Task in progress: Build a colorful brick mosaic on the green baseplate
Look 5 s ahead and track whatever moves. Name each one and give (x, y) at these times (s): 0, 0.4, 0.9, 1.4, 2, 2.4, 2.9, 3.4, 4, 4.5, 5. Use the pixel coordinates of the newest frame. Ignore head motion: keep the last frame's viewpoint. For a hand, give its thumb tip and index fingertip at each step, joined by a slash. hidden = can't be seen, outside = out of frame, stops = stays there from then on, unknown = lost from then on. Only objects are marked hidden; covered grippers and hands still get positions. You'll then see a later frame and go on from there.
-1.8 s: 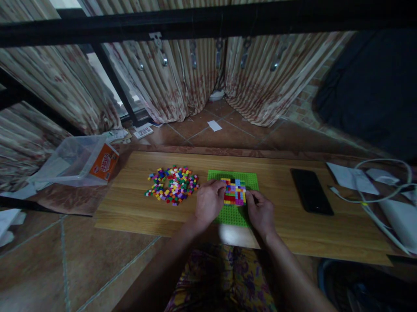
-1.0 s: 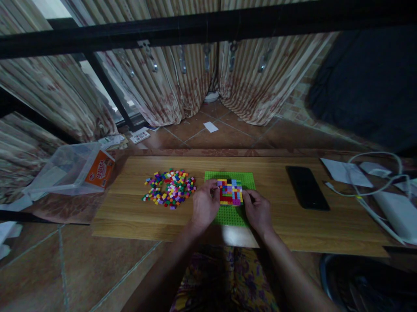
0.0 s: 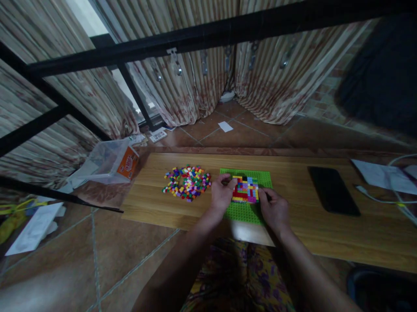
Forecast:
left hand: (235, 179)/(232, 177) (199, 194)/(205, 192) (208, 190)/(214, 188) (234, 186)/(238, 185) (232, 188)/(237, 187) (234, 186)/(239, 186) (234, 181)/(234, 181) (235, 183)/(234, 182) (187, 193)/(188, 189) (176, 191)/(177, 188) (223, 192)/(220, 195)

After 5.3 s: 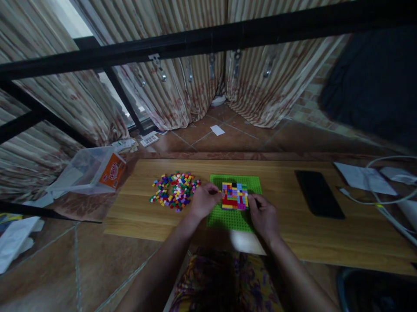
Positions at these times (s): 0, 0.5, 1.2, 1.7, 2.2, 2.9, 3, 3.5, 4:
left hand: (223, 195)/(220, 197) (229, 193)/(222, 195) (226, 186)/(222, 194) (227, 189)/(223, 195) (224, 187)/(221, 194) (210, 280)/(208, 284) (210, 288)/(209, 288) (211, 310)/(212, 309) outside
right hand: (250, 197)/(246, 200) (250, 196)/(246, 201) (250, 196)/(245, 201) (250, 196)/(245, 200) (249, 196)/(246, 200) (220, 303)/(221, 307) unknown

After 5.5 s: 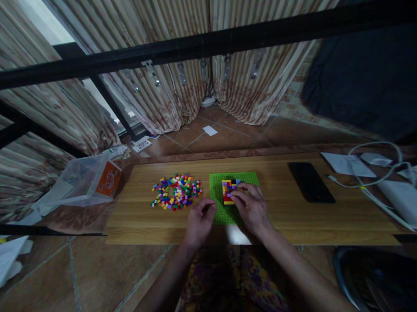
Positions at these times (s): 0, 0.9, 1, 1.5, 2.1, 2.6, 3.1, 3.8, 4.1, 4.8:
small purple brick: hidden hidden hidden hidden hidden hidden (218, 222) (225, 195) stops
left hand: (217, 206)/(217, 208) (224, 191)/(224, 193) (224, 191)/(224, 193) (225, 191)/(224, 193) (169, 213)/(173, 208) (168, 208)/(170, 208) (219, 225)/(221, 223) (223, 194)/(224, 196) stops
right hand: (233, 196)/(231, 195) (231, 190)/(232, 185) (231, 191)/(231, 185) (231, 191)/(231, 185) (234, 201)/(233, 196) (235, 203)/(234, 198) (221, 222)/(215, 220) (229, 195)/(225, 194) (231, 194)/(228, 192) (230, 192)/(231, 186)

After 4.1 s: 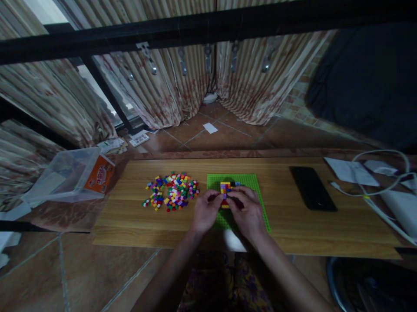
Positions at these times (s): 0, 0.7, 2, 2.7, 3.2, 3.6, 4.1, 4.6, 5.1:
small lilac brick: hidden hidden hidden hidden hidden (207, 222) (189, 199) hidden hidden
left hand: (223, 196)/(223, 198) (223, 196)/(223, 196) (157, 185)/(153, 177) (154, 188)/(157, 183) (153, 186)/(157, 184) stops
right hand: (230, 198)/(227, 196) (229, 195)/(230, 189) (182, 208)/(176, 207) (183, 208)/(181, 207) (183, 207)/(179, 210) (208, 223)/(203, 222) (189, 201)/(186, 199) (185, 209)/(183, 208) (184, 204)/(182, 205)

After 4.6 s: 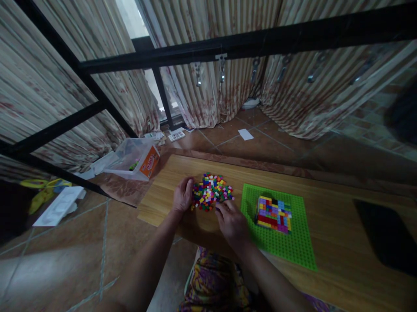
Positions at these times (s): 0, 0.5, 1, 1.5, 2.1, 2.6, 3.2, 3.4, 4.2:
right hand: (217, 210)/(215, 208) (217, 206)/(215, 205) (220, 207)/(215, 204) (224, 192)/(218, 189) (216, 187)/(213, 189) (216, 188)/(214, 188) (219, 180)/(218, 180) (218, 183)/(218, 183) (218, 186)/(211, 184)

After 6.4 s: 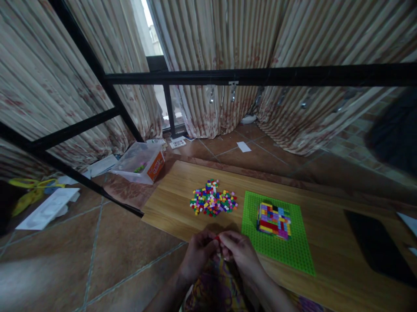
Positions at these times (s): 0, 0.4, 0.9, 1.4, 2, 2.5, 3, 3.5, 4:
small red-orange brick: (218, 238) (217, 213) hidden hidden hidden hidden hidden hidden hidden
left hand: (221, 238)/(219, 244) (204, 216)/(206, 216) (205, 219)/(206, 219) (205, 220)/(207, 218) (205, 220)/(207, 219) (204, 218)/(207, 217) (213, 220)/(212, 225) (211, 220)/(212, 225) (216, 223)/(215, 228)
right hand: (219, 233)/(217, 241) (222, 214)/(218, 212) (209, 186)/(205, 183) (209, 188)/(206, 189) (212, 189)/(211, 189) (208, 187)/(208, 188) (212, 222)/(212, 222) (218, 219)/(216, 221) (213, 221)/(212, 225)

